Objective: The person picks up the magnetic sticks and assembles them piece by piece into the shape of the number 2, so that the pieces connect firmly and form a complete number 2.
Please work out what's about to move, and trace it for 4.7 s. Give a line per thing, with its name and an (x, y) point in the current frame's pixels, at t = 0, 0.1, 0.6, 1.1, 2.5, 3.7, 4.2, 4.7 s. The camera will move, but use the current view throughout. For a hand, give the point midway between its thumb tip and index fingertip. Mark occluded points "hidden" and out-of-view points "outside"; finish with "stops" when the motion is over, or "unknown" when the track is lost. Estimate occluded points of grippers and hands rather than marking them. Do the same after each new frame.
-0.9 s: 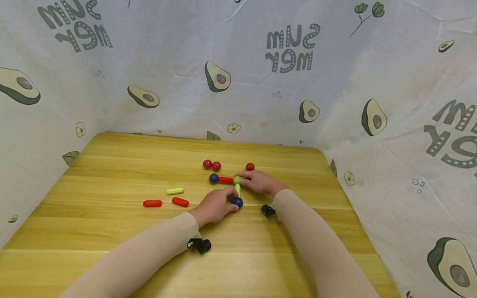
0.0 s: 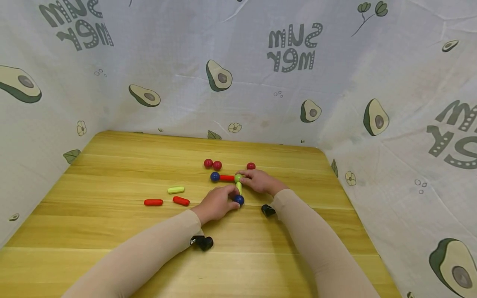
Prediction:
yellow-green magnetic stick: (176, 190) (176, 190) (176, 190) (176, 190) (176, 190) (176, 189) (181, 187) (196, 189)
left hand: (248, 202) (248, 202) (247, 201) (234, 193) (180, 191) (182, 191) (187, 188) (202, 191)

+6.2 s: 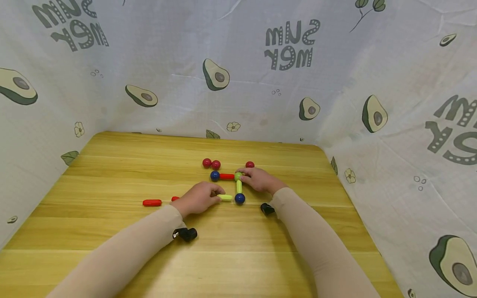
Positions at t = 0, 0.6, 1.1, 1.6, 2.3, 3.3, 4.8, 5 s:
red magnetic ball: (207, 163) (207, 163) (207, 163) (207, 163) (207, 163) (207, 163) (198, 165) (197, 171)
left hand: (231, 199) (234, 200) (234, 200) (234, 200) (228, 187) (216, 162) (208, 166) (207, 172)
right hand: (246, 176) (246, 176) (246, 176) (246, 176) (246, 177) (246, 177) (251, 175) (255, 177)

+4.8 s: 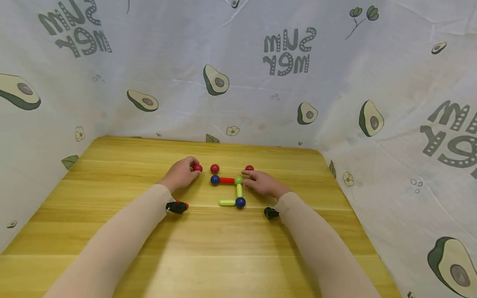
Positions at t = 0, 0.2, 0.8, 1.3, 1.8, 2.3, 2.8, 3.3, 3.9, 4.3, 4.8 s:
yellow-green magnetic stick: (227, 203) (227, 203) (227, 203) (227, 203) (230, 200) (230, 198) (231, 197) (233, 197) stops
red magnetic ball: (198, 169) (196, 174) (204, 192) (209, 198) (212, 197) (217, 197) (219, 197) (221, 197) stops
left hand: (207, 170) (207, 175) (213, 195) (219, 200) (222, 200) (226, 199) (228, 200) (230, 200) (230, 200) (225, 193) (194, 196)
right hand: (250, 178) (255, 180) (249, 200) (247, 203) (248, 202) (248, 200) (250, 199) (252, 199) stops

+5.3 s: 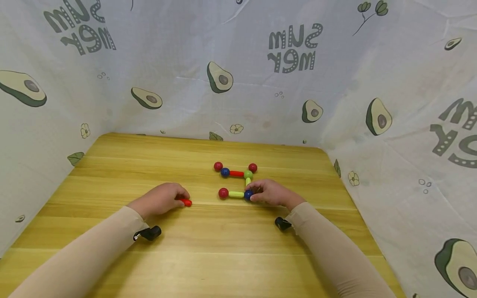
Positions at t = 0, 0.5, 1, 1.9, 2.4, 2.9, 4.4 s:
red magnetic stick: (185, 202) (187, 201) (188, 200) (204, 200) (212, 204) (217, 205) (222, 204)
left hand: (195, 204) (196, 205) (198, 204) (212, 204) (222, 204) (228, 203) (231, 202)

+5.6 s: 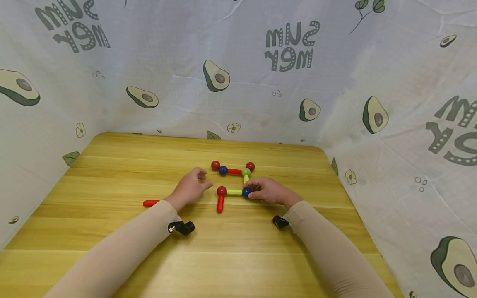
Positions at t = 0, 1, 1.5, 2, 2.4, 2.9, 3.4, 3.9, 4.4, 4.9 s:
red magnetic ball: (215, 166) (215, 166) (216, 165) (211, 167) (205, 171) (202, 176) (200, 181) (201, 184) (199, 192) (200, 198)
left hand: (217, 179) (225, 165) (225, 166) (220, 167) (215, 171) (211, 176) (210, 181) (210, 186) (209, 195) (210, 200)
right hand: (254, 193) (254, 194) (254, 194) (254, 194) (253, 193) (251, 193) (250, 191) (240, 186) (226, 189) (226, 191)

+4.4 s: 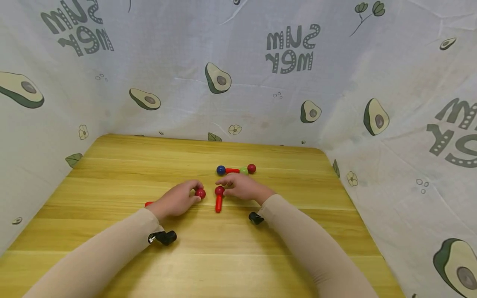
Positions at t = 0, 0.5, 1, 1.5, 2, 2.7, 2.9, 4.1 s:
red magnetic ball: (200, 194) (202, 200) (204, 203) (207, 208) (210, 211) (213, 213) stops
left hand: (210, 196) (211, 202) (214, 206) (218, 210) (220, 213) (222, 215) (224, 216) (227, 215)

